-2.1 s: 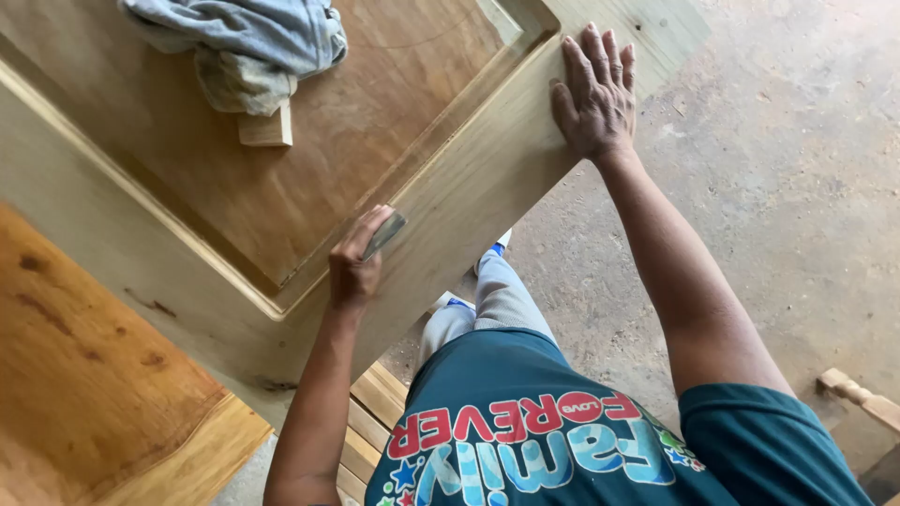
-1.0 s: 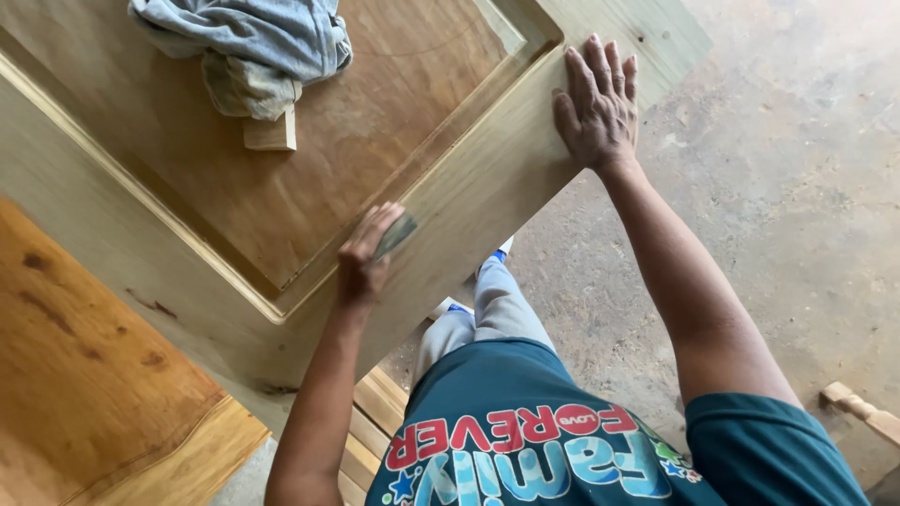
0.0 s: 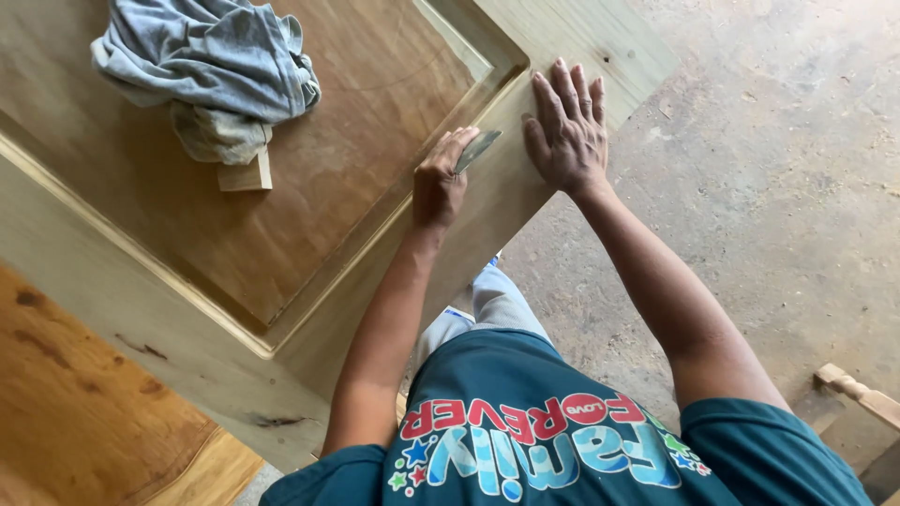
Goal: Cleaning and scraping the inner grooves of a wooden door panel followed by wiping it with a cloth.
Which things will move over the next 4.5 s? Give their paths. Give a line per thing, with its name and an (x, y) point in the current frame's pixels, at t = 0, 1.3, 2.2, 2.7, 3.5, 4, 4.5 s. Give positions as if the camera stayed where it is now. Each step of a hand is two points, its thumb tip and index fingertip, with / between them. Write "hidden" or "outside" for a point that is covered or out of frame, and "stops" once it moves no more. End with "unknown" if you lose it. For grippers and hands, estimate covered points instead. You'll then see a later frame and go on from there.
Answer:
flat metal scraper with sandpaper: (475, 149) (449, 137) (498, 130) (480, 204) (422, 272) (397, 289) (364, 326)
left hand: (462, 163)/(474, 130) (463, 148)/(460, 141) (334, 329)/(324, 319) (297, 388)/(276, 399) (298, 385)/(280, 392) (294, 400)/(270, 402) (294, 400)/(259, 413)
right hand: (528, 117)/(540, 72) (490, 150)/(485, 96) (495, 134)/(480, 128) (467, 206)/(449, 208) (422, 265)/(390, 287) (408, 276)/(366, 305) (357, 330)/(340, 330)

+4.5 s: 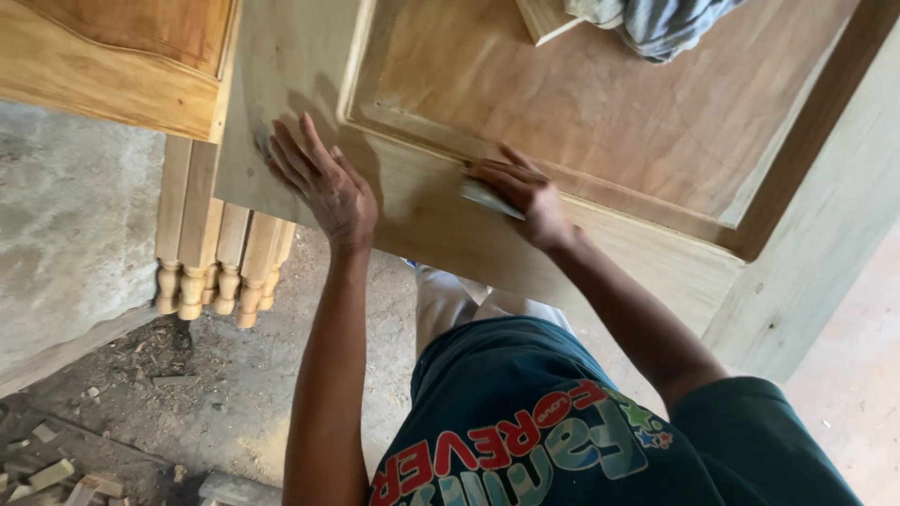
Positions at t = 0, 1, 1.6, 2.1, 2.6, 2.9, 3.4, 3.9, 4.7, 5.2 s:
flat metal scraper with sandpaper: (492, 198) (458, 178) (545, 199) (344, 143) (573, 202) (395, 154) (617, 227) (507, 187) (616, 221) (323, 134)
left hand: (332, 146)/(304, 113) (327, 163)/(294, 110) (328, 159)/(285, 107) (361, 145)/(312, 117) (341, 172)/(315, 115) (333, 165)/(311, 111) (327, 167)/(310, 111) (319, 165)/(309, 108) (319, 155)/(307, 102) (347, 139)/(282, 112)
right hand: (487, 193)/(470, 173) (467, 179)/(435, 157) (548, 191)/(518, 181) (369, 150)/(341, 120) (569, 192)/(543, 185) (401, 162)/(402, 146) (614, 227)/(589, 199) (515, 193)/(491, 166) (616, 211)/(592, 197) (345, 148)/(319, 118)

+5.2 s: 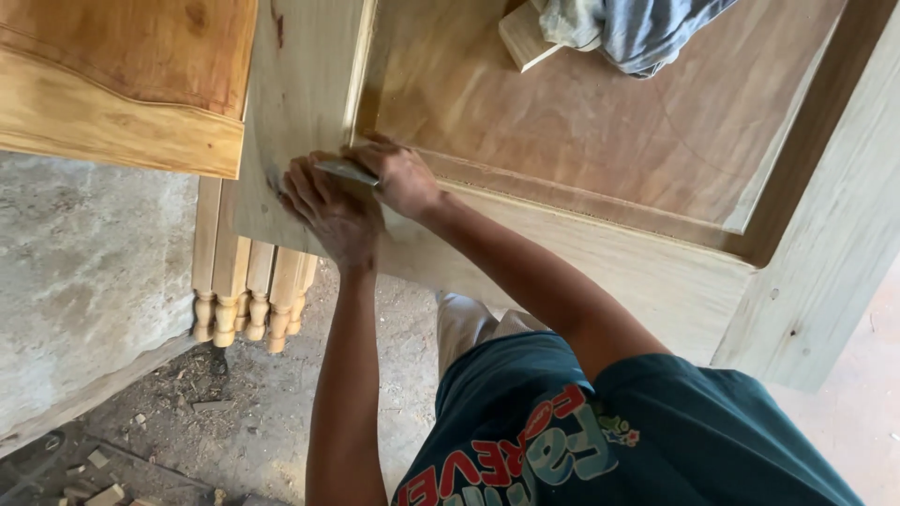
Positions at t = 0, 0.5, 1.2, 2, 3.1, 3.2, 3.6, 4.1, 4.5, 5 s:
flat metal scraper with sandpaper: (347, 171) (410, 190) (353, 179) (360, 180) (370, 172) (404, 183) (631, 253) (468, 203) (666, 271) (558, 240)
left hand: (371, 174)/(309, 155) (334, 196)/(306, 152) (342, 177)/(312, 145) (333, 189)/(308, 153) (334, 179)/(307, 148) (334, 185)/(310, 150) (324, 192)/(299, 153) (323, 192)/(297, 154) stops
right hand: (368, 183)/(343, 157) (432, 196)/(389, 170) (359, 184)/(365, 184) (367, 188)/(379, 192) (381, 192)/(389, 188) (403, 189)/(413, 182) (626, 244)/(603, 232) (476, 209)/(445, 192) (657, 259)/(637, 249) (553, 234)/(536, 228)

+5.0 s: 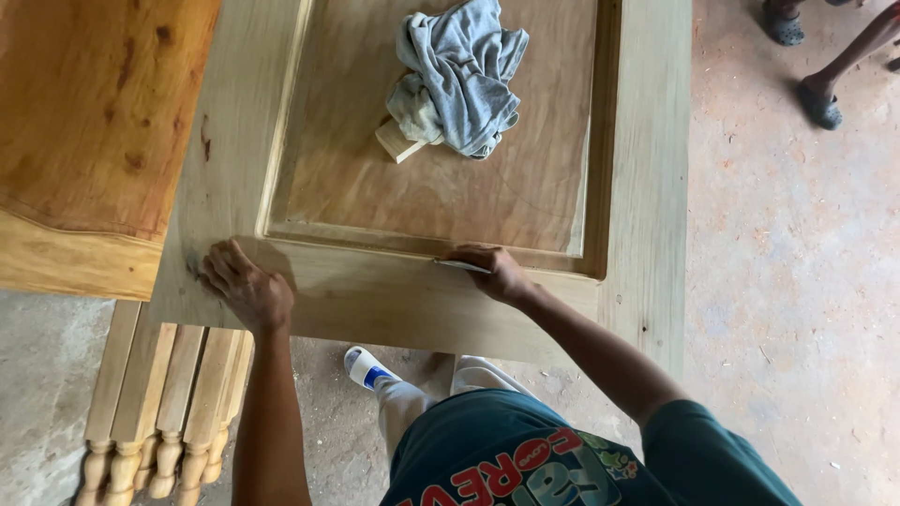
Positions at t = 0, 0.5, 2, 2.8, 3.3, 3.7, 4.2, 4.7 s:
flat metal scraper with sandpaper: (464, 266) (595, 278) (494, 269) (508, 276) (581, 267) (570, 268) (430, 255) (282, 247)
right hand: (458, 262)/(445, 259) (577, 277)/(566, 273) (484, 266)/(466, 261) (499, 269)/(480, 263) (561, 259)/(554, 254) (557, 259)/(548, 255) (438, 256)/(414, 247) (299, 250)/(270, 240)

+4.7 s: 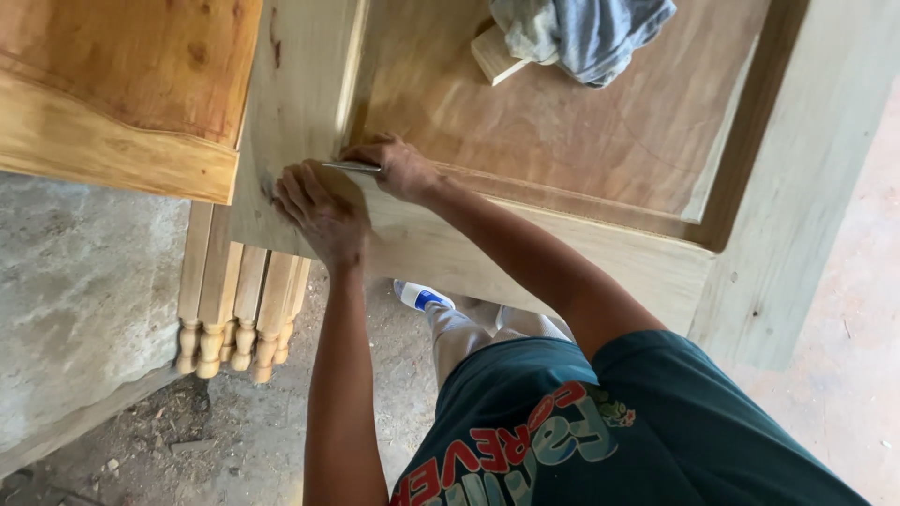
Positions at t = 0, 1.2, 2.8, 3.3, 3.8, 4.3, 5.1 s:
flat metal scraper with sandpaper: (353, 167) (779, 241) hidden (582, 415) (616, 375) (651, 388) (694, 380)
crumpled gray cloth: (584, 34) (584, 34) (750, 30) (731, 154) (721, 150) (526, 140) (392, 178)
left hand: (338, 192)/(304, 163) (328, 184)/(310, 155) (764, 52)/(805, 17) (726, 220)/(777, 180) (702, 205)/(719, 208) (468, 178)/(496, 181) (371, 223)/(414, 159)
right hand: (371, 174)/(341, 158) (742, 222)/(751, 222) (619, 473)/(616, 476) (574, 410)/(581, 411) (601, 362)/(614, 362) (644, 379)/(646, 390) (684, 373)/(694, 370)

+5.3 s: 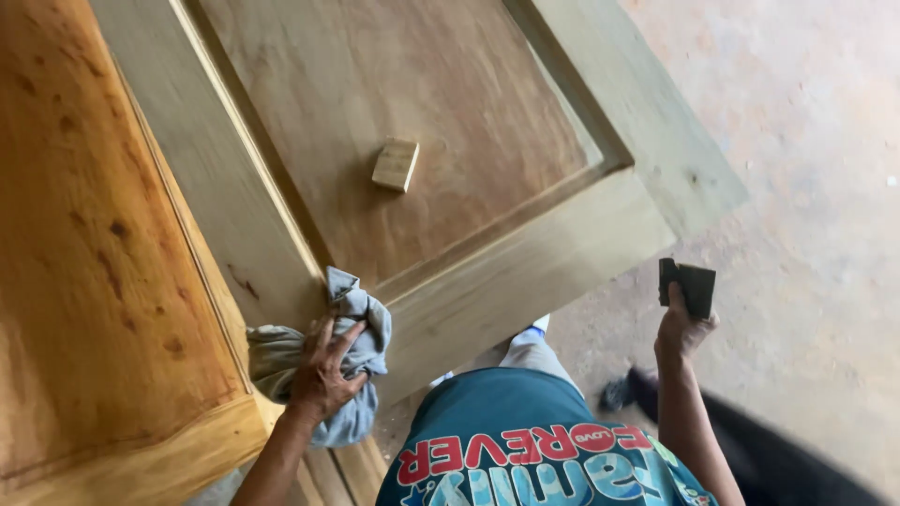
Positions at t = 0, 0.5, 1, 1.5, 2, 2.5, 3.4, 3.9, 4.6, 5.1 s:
flat metal scraper with sandpaper: (688, 287) (776, 255) (755, 229) (690, 232) (740, 277) (720, 199) (673, 202) (653, 199) (491, 214) (487, 200)
crumpled gray cloth: (333, 358) (539, 234) (430, 284) (108, 352) (345, 178) (387, 215) stops
left hand: (364, 374)/(361, 323) (633, 235)/(631, 186) (441, 290)/(447, 271) (75, 339)/(48, 296) (338, 143)/(341, 127) (489, 272)/(480, 250) (525, 265)/(519, 250) (459, 289)/(458, 276) (474, 236)/(473, 230) (471, 231)/(468, 230)
right hand: (678, 286)/(679, 286) (759, 256)/(773, 255) (736, 228)/(750, 219) (678, 235)/(700, 238) (723, 277)/(732, 270) (703, 202)/(722, 200) (658, 199)/(661, 198) (635, 197)/(642, 203) (488, 231)/(479, 214) (495, 215)/(496, 201)

